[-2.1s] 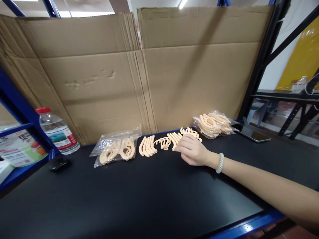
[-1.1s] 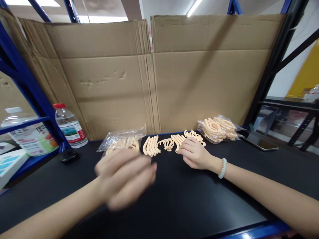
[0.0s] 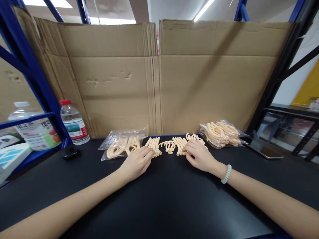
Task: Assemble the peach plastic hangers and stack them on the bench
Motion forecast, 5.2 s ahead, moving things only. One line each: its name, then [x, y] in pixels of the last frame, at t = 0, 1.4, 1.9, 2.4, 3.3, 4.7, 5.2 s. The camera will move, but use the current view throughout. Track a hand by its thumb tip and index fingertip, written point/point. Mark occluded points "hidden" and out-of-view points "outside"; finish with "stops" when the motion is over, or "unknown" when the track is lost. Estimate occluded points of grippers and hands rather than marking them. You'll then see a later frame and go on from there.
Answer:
peach plastic hanger arm: hidden hidden hidden hidden hidden [169, 156] [157, 152]
left hand: [151, 156]/[156, 156] [165, 172]/[164, 153] [159, 167]/[161, 153] [148, 162]/[156, 155] [145, 155]/[147, 158] [162, 168]/[165, 172] [163, 164]/[162, 161]
right hand: [187, 152]/[184, 155] [194, 197]/[178, 175] unknown

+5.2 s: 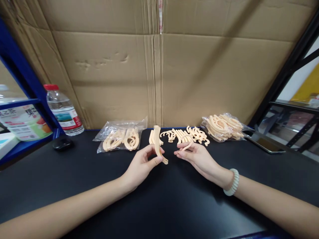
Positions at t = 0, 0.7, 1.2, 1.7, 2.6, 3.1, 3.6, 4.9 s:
peach plastic hanger arm: [158, 145] [151, 157] [154, 166] [154, 166] [152, 153] [153, 153] [148, 149] [150, 152]
peach plastic hanger hook: [188, 145] [179, 151] [177, 146] [179, 147] [182, 148] [176, 147] [170, 143] [168, 146]
left hand: [165, 157]/[163, 154] [169, 163]/[165, 160] [172, 167]/[168, 169] [170, 166]/[168, 170] [170, 162]/[160, 157] [174, 164]/[168, 160] [172, 159]/[170, 155] [173, 164]/[168, 161]
right hand: [178, 153]/[178, 146] [175, 158]/[175, 158] [173, 163]/[175, 162] [174, 163]/[176, 161] [171, 160]/[175, 161] [169, 161]/[170, 164] [179, 146]/[175, 143] [175, 157]/[176, 150]

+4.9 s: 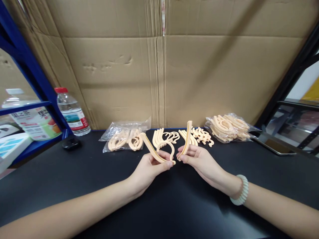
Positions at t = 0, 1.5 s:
left hand: [176, 164]/[172, 161] [172, 159]/[165, 155]

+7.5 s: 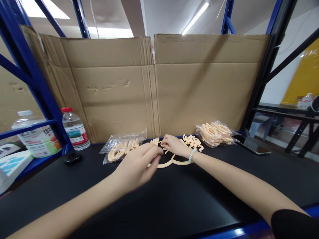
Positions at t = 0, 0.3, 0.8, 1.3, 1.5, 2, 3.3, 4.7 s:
peach plastic hanger arm: hidden [151, 148] [151, 149] [153, 148] [163, 154] [165, 158] [159, 165] [158, 163]
peach plastic hanger hook: hidden [176, 138] [186, 145] [183, 150] [185, 149] [181, 153] [178, 157] [175, 156]
left hand: [156, 156]/[159, 154] [145, 154]/[153, 154] [147, 156]/[153, 158] [148, 154]/[157, 154] [162, 165]/[168, 169] [165, 164]/[164, 155] [169, 169]/[164, 167] [173, 175]/[168, 171]
right hand: [163, 144]/[161, 148] [176, 135]/[174, 137] [185, 143]/[184, 143] [182, 148]/[182, 150] [181, 150]/[183, 146] [177, 158]/[177, 157] [173, 163]/[176, 166] [170, 167]/[169, 167]

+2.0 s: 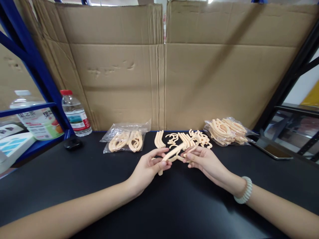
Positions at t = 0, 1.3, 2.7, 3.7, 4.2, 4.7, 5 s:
peach plastic hanger arm: [170, 154] [163, 162] [162, 159] [155, 154] [154, 155] [154, 155] [153, 158]
peach plastic hanger hook: [190, 150] [187, 155] [183, 153] [174, 147] [174, 148] [174, 149] [174, 153]
peach plastic hanger arm: hidden hidden hidden [185, 140] [180, 141] [191, 145] [185, 150]
left hand: [170, 162]/[170, 150] [175, 168]/[169, 165] [181, 175]/[174, 169] [175, 166]/[171, 163] [175, 167]/[171, 165] [175, 169]/[171, 165] [176, 172]/[171, 167]
right hand: [185, 155]/[184, 154] [181, 161]/[184, 164] [177, 166]/[175, 165] [187, 140]/[183, 140] [187, 148]/[186, 146] [181, 160]/[182, 153] [178, 166]/[175, 163]

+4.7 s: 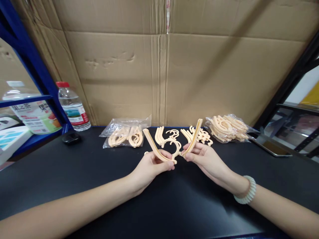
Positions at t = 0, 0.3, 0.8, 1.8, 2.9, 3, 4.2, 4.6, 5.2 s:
peach plastic hanger arm: [156, 150] [155, 153] [158, 157] [156, 153] [163, 160] [163, 161] [165, 159] stops
peach plastic hanger hook: [176, 145] [176, 148] [176, 157] [177, 147] [181, 145] stops
peach plastic hanger arm: [194, 141] [188, 145] [187, 147] [187, 148] [193, 161] [193, 161] [193, 159] stops
left hand: [177, 164]/[172, 160] [179, 167]/[173, 162] [182, 173]/[178, 168] [179, 166]/[175, 163] [148, 155]/[151, 156] [150, 157]/[153, 157] [158, 159]/[161, 158] [157, 157]/[159, 159] [156, 155]/[158, 158]
right hand: [183, 156]/[184, 149] [181, 161]/[177, 159] [180, 166]/[176, 160] [177, 164]/[178, 162] [200, 162]/[200, 158] [200, 162]/[200, 158] [199, 157]/[202, 157] [199, 157]/[200, 156] [198, 155]/[199, 155]

